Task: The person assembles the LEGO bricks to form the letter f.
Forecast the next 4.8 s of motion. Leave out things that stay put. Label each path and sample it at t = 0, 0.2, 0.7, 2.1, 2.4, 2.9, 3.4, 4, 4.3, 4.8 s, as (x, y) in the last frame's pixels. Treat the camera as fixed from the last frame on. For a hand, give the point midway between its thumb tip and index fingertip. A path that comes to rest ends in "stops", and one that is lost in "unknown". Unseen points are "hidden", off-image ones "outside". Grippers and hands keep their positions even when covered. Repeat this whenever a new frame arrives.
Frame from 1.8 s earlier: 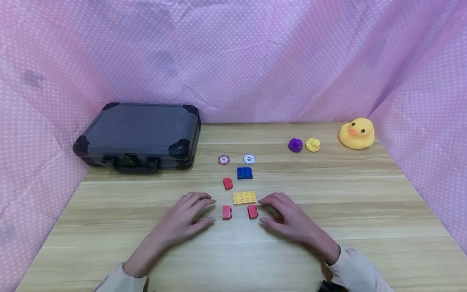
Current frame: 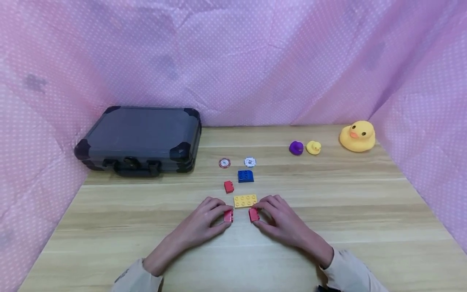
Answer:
small red LEGO brick: (254, 215) (254, 215) (254, 216) (254, 216) (253, 216) (251, 217) (248, 217) (242, 216) stops
right hand: (252, 218) (252, 219) (252, 220) (253, 220) (251, 220) (250, 220) (247, 220) (240, 220) stops

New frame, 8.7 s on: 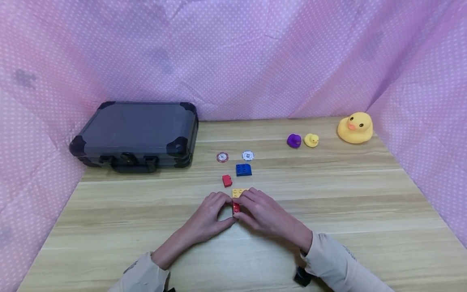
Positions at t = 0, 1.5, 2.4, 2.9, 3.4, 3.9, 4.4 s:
right hand: (231, 211) (233, 210) (244, 196) (245, 197) (245, 195) (244, 198) (240, 206)

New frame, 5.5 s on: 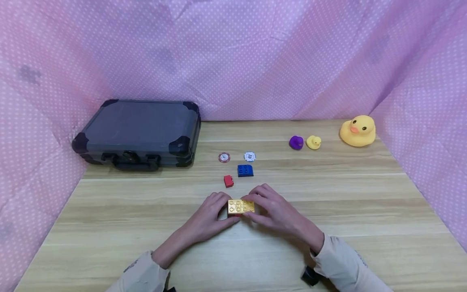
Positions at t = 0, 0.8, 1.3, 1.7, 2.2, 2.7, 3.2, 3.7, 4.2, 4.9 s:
small red LEGO brick: (228, 181) (228, 181) (228, 181) (228, 181) (228, 181) (228, 181) (228, 182) (228, 183) (234, 186) (246, 189)
right hand: (242, 211) (241, 211) (241, 211) (243, 197) (239, 185) (232, 185) (228, 184) (226, 185) (233, 188) (246, 194)

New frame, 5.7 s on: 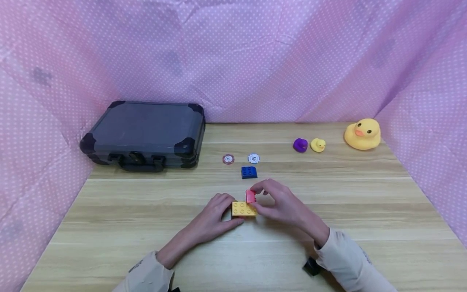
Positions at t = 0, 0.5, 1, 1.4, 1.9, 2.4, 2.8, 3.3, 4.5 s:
small red LEGO brick: (250, 197) (246, 203) (245, 206) stops
right hand: (250, 202) (245, 208) (242, 211) stops

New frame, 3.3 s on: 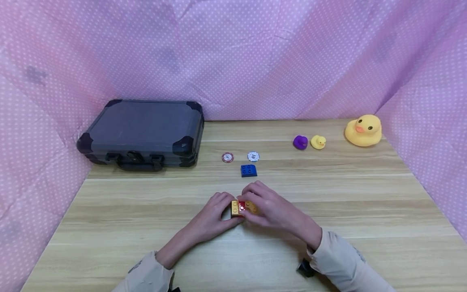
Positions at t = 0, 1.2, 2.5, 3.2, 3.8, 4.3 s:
long yellow LEGO brick: (236, 208) (236, 208) (245, 209) stops
right hand: (238, 210) (238, 209) (242, 196) (251, 172) stops

